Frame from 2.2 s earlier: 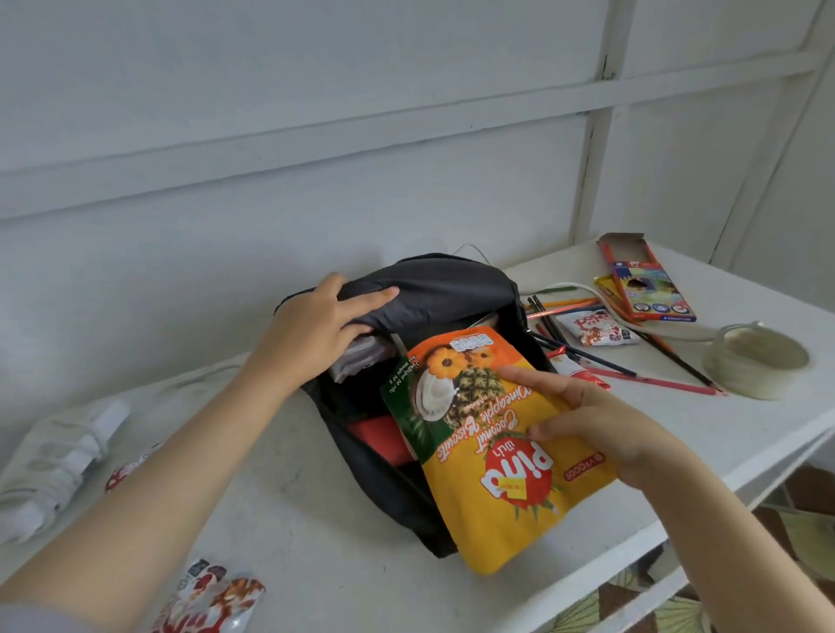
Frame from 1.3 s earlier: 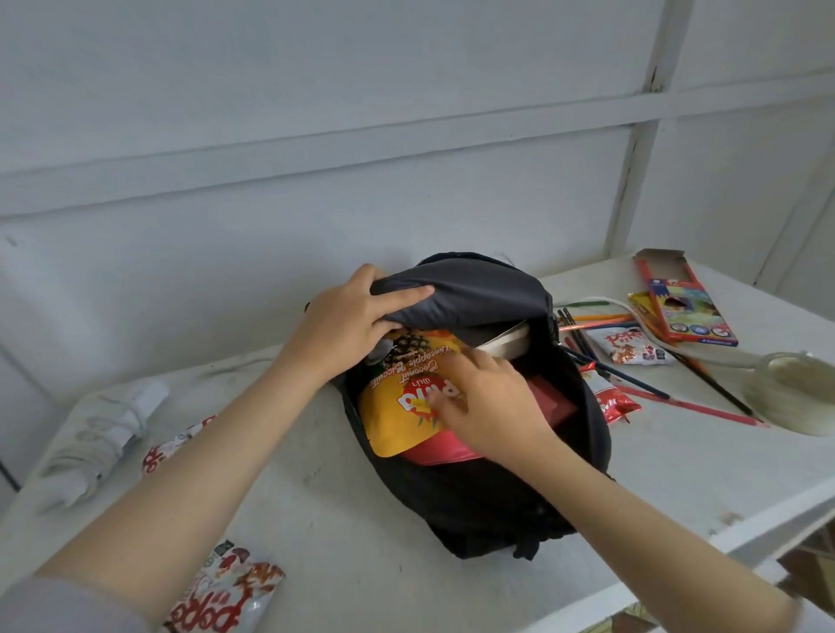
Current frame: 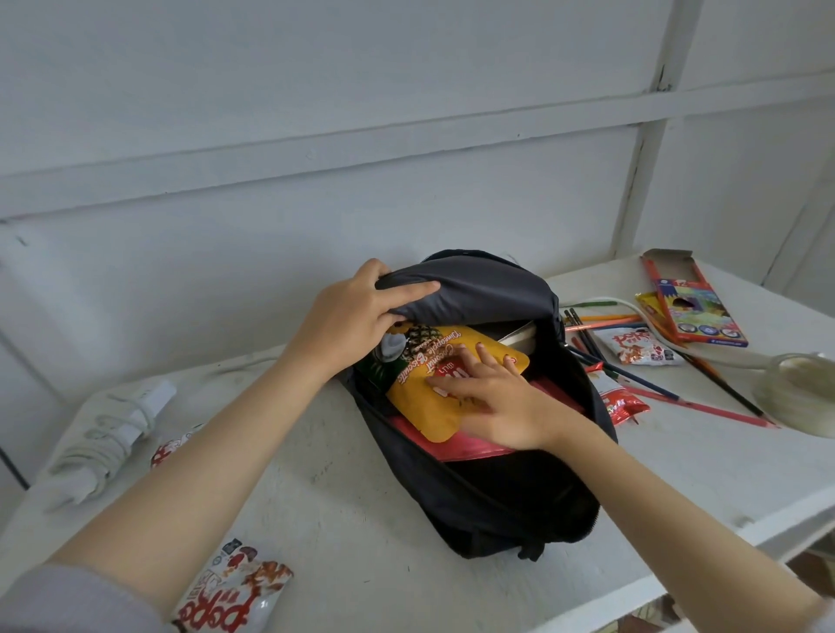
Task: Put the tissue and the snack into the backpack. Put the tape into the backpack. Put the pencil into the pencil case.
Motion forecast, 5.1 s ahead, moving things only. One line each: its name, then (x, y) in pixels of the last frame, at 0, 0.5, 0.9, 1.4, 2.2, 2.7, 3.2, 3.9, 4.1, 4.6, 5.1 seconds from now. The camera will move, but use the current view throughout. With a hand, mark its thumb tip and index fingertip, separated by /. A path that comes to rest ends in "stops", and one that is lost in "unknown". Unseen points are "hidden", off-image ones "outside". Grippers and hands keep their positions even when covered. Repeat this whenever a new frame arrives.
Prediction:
yellow pineapple biscuit bag: (441, 376) (439, 367) (444, 362) (437, 360) (412, 389) (439, 413) stops
black backpack: (472, 392) (478, 395) (477, 392) (480, 390) (466, 401) (452, 407) (439, 401) (446, 403) (443, 404) stops
roll of clear tape: (802, 394) (802, 394) (802, 394) (802, 394) (802, 394) (802, 394) (826, 394) (587, 374) (545, 382) (520, 379) (525, 386)
left hand: (392, 308)/(430, 278) (392, 313)/(430, 283) (390, 310)/(436, 279) (395, 306)/(437, 276) (404, 327)/(434, 290) (445, 359)/(476, 326) (508, 354)/(527, 319) (479, 351)/(500, 303) (481, 342)/(503, 298) (480, 350)/(505, 305) (531, 334)/(533, 287)
right hand: (451, 419)/(421, 368) (420, 391)/(418, 344) (420, 367)/(421, 328) (387, 367)/(391, 344) (429, 400)/(441, 358) (673, 387)/(666, 372) (823, 423)/(830, 399) (601, 413)/(594, 396) (565, 429)/(558, 413) (541, 401)/(528, 386) (621, 375)/(607, 355)

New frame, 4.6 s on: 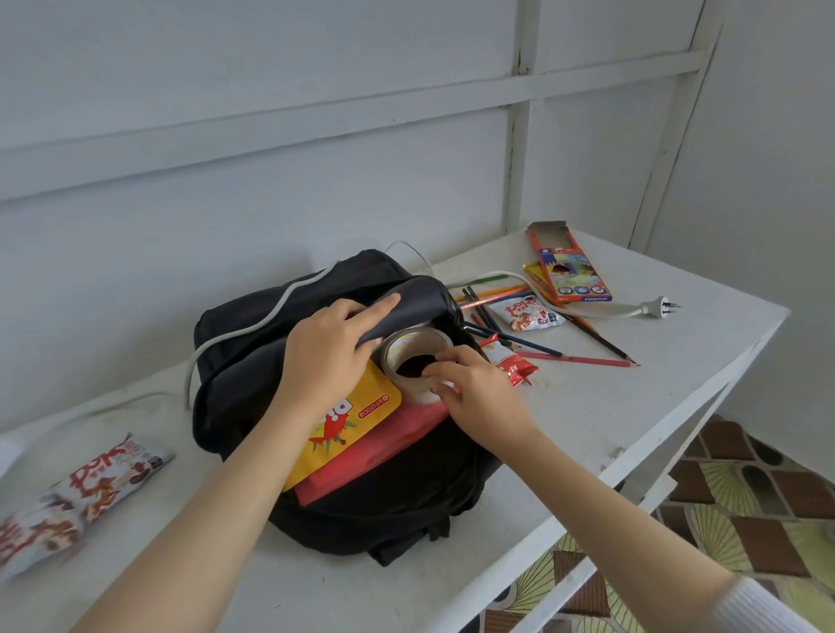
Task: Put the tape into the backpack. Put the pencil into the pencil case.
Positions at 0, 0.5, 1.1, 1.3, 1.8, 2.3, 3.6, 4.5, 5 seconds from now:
black backpack: (350, 402) (346, 407) (329, 405) stops
red colored-pencil box: (568, 264) (568, 264) (570, 262) (569, 263) (563, 280) (556, 280) (645, 381) (620, 360) (620, 360)
dark brown pencil: (601, 339) (601, 339) (601, 339) (601, 339) hidden hidden hidden (595, 313) (593, 300)
left hand: (373, 340)/(389, 292) (417, 317)/(413, 271) (544, 342)/(549, 314) (556, 335)/(560, 307) (601, 272)/(545, 261) (596, 292)/(556, 262) (650, 431)/(620, 363) (552, 321)/(555, 310) (506, 333)/(516, 327)
right hand: (437, 380)/(425, 368) (504, 343)/(491, 326) (597, 277)/(606, 270) (592, 276)/(601, 269) (595, 314)/(591, 306) (617, 326)/(609, 317) (613, 340)/(558, 328) (590, 292)/(581, 292) (605, 303)/(608, 304)

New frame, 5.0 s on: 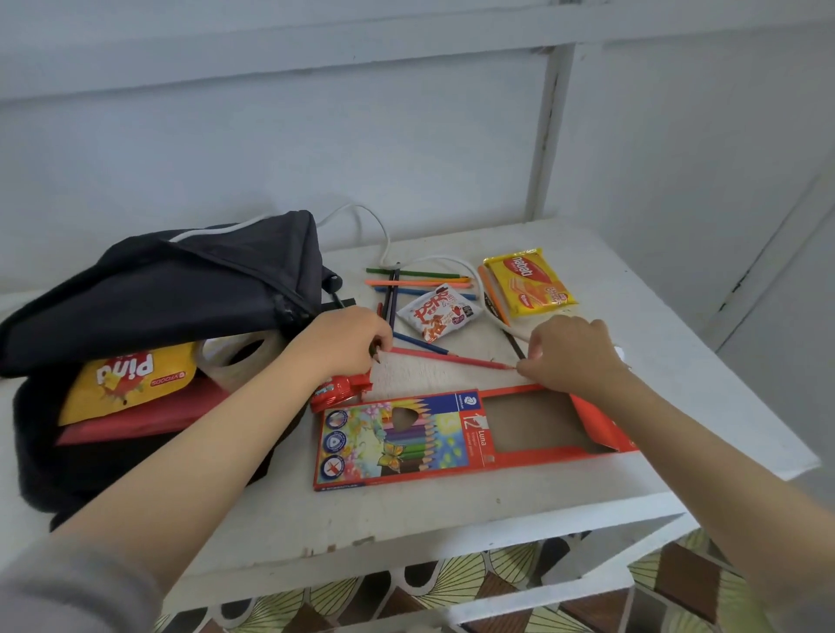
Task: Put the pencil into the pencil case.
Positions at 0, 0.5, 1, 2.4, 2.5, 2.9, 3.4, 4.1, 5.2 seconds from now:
red colored-pencil box: (470, 433) (470, 433) (470, 433) (445, 447) (441, 452) (432, 451) (429, 449) (437, 450) (430, 440)
dark brown pencil: (514, 342) (533, 317) (605, 384) (560, 434) (553, 432) (545, 447) stops
dark green pencil: (388, 300) (408, 299) (506, 325) (547, 364) (544, 371) (525, 395) (512, 404) (511, 410) (511, 441)
left hand: (364, 348)/(392, 344) (400, 316)/(412, 313) (518, 271)/(525, 253) (554, 370)/(580, 335) (554, 376)/(579, 342) (530, 402)/(553, 383) (522, 429)/(521, 400) (523, 454)/(508, 403) (507, 452)/(494, 445)
right hand: (518, 351)/(531, 353) (562, 309)/(562, 315) (678, 324)/(665, 327) (548, 450)/(589, 383) (546, 442)/(589, 384) (559, 429)/(582, 377) (574, 439)/(578, 391) (621, 417)/(594, 387) (590, 444)/(555, 433)

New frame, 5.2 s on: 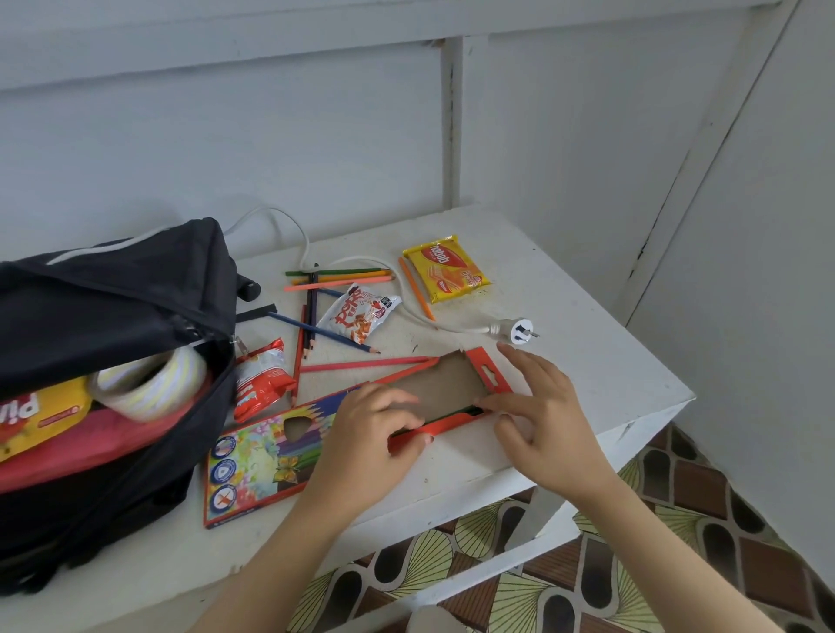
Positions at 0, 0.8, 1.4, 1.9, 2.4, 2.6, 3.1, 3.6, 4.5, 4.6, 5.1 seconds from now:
pinkish-red pencil: (365, 364) (365, 355) (475, 337) (446, 383) (456, 401) (436, 421) stops
dark blue pencil: (322, 332) (338, 339) (314, 309) (425, 334) (452, 393) (446, 411) (425, 421) (432, 415) stops
orange pencil: (416, 288) (416, 288) (416, 288) (416, 288) (416, 288) (416, 288) (416, 288) (413, 288) (436, 281) (447, 297) (448, 365)
red pencil: (300, 355) (300, 355) (300, 355) (300, 355) (300, 355) (300, 355) (300, 355) (297, 356) (313, 372) (318, 357) (382, 296)
left hand: (429, 431)/(420, 428) (313, 333)/(332, 322) (297, 311)/(307, 303) (426, 351)/(427, 337) (428, 396)/(437, 387) (424, 416)/(421, 416) (424, 440)/(426, 409) (289, 329)/(311, 333) (309, 368)/(319, 364) (317, 357)/(327, 353) (376, 277)/(370, 267)
right hand: (502, 412)/(474, 407) (409, 338)/(407, 339) (524, 309)/(557, 287) (465, 386)/(496, 309) (508, 388)/(493, 359) (494, 401)/(470, 372) (474, 396)/(457, 405) (443, 298)/(442, 307) (483, 244)/(480, 236) (496, 250)/(502, 233) (501, 322)/(514, 305)

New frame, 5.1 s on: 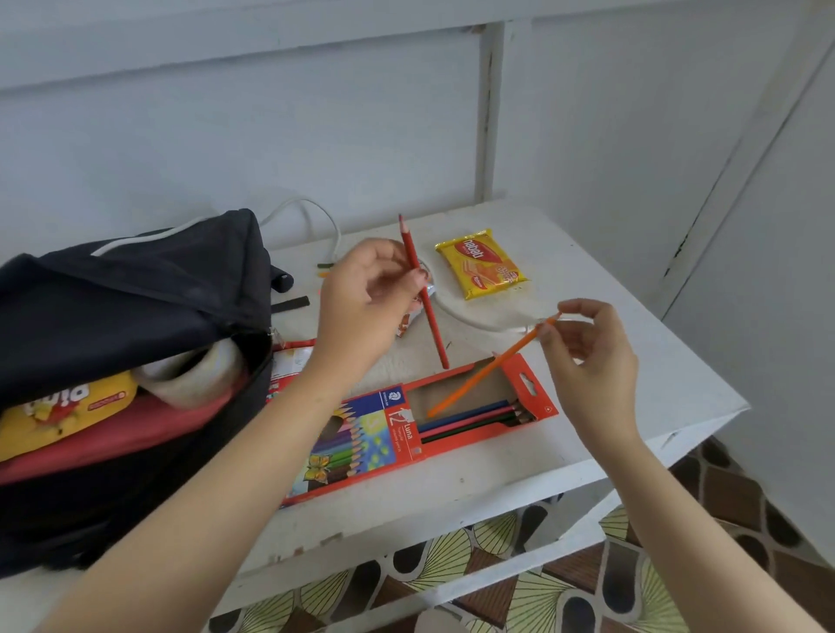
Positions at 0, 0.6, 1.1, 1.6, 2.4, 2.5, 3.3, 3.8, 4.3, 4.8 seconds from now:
orange pencil: (493, 365) (492, 377) (464, 409) stops
red pencil: (424, 292) (482, 333) (488, 376) (475, 401) (461, 406) stops
salmon pink pencil: (372, 284) (372, 284) (372, 284) (372, 284) (372, 284) (372, 284) (382, 287) (367, 223) (434, 250) (496, 355)
black pencil: (344, 307) (344, 307) (344, 307) (344, 307) (337, 308) (337, 306) (333, 323) (333, 278) (371, 276) (429, 337)
left hand: (419, 273)/(415, 262) (481, 339)/(490, 310) (466, 384)/(488, 363) (444, 410)/(454, 401) (328, 313)/(352, 307) (322, 317)/(350, 310) (342, 326)/(358, 328) (337, 279)/(344, 276) (345, 245)/(345, 230) (434, 314)/(436, 281)
right hand: (545, 322)/(560, 305) (542, 386)/(542, 345) (544, 397)/(538, 377) (526, 394)/(516, 379) (449, 274)/(438, 262) (438, 270)/(423, 256) (427, 277)/(418, 277) (419, 247)/(414, 250) (510, 238)/(504, 233) (553, 305)/(552, 295)

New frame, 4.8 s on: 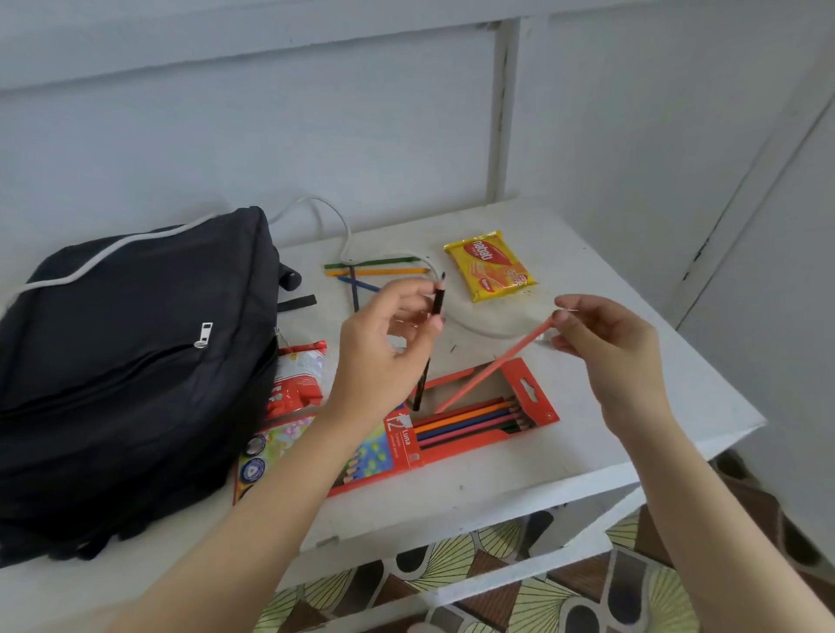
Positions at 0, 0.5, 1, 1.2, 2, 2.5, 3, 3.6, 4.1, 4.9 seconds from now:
salmon pink pencil: (498, 362) (489, 368) (476, 387) (463, 406) stops
black pencil: (429, 342) (482, 340) (473, 367) (469, 375) (460, 399) stops
dark purple pencil: (355, 292) (355, 292) (355, 292) (355, 292) (355, 292) (355, 292) (345, 302) (335, 259) (398, 320) (473, 318)
light blue pencil: (363, 285) (363, 285) (363, 285) (363, 285) (363, 285) (363, 285) (363, 285) (390, 268) (499, 324) (487, 361)
white and red Popo snack packet: (395, 315) (395, 315) (395, 315) (395, 315) (395, 315) (395, 315) (402, 342) (393, 342) stops
left hand: (436, 318)/(439, 285) (463, 357)/(478, 325) (445, 378)/(464, 356) (437, 383)/(462, 363) (433, 389)/(442, 385) (333, 308)/(373, 292) (343, 306)/(360, 302) (333, 254)/(339, 240) (396, 310)/(399, 293) (451, 348)/(466, 305)
right hand: (560, 311)/(558, 302) (500, 386)/(522, 336) (509, 393)/(500, 379) (526, 374)/(514, 368) (499, 375)/(488, 376) (410, 270)/(401, 267) (394, 315)/(397, 281) (414, 252)/(416, 245) (533, 287)/(559, 265) (530, 366)/(535, 328)

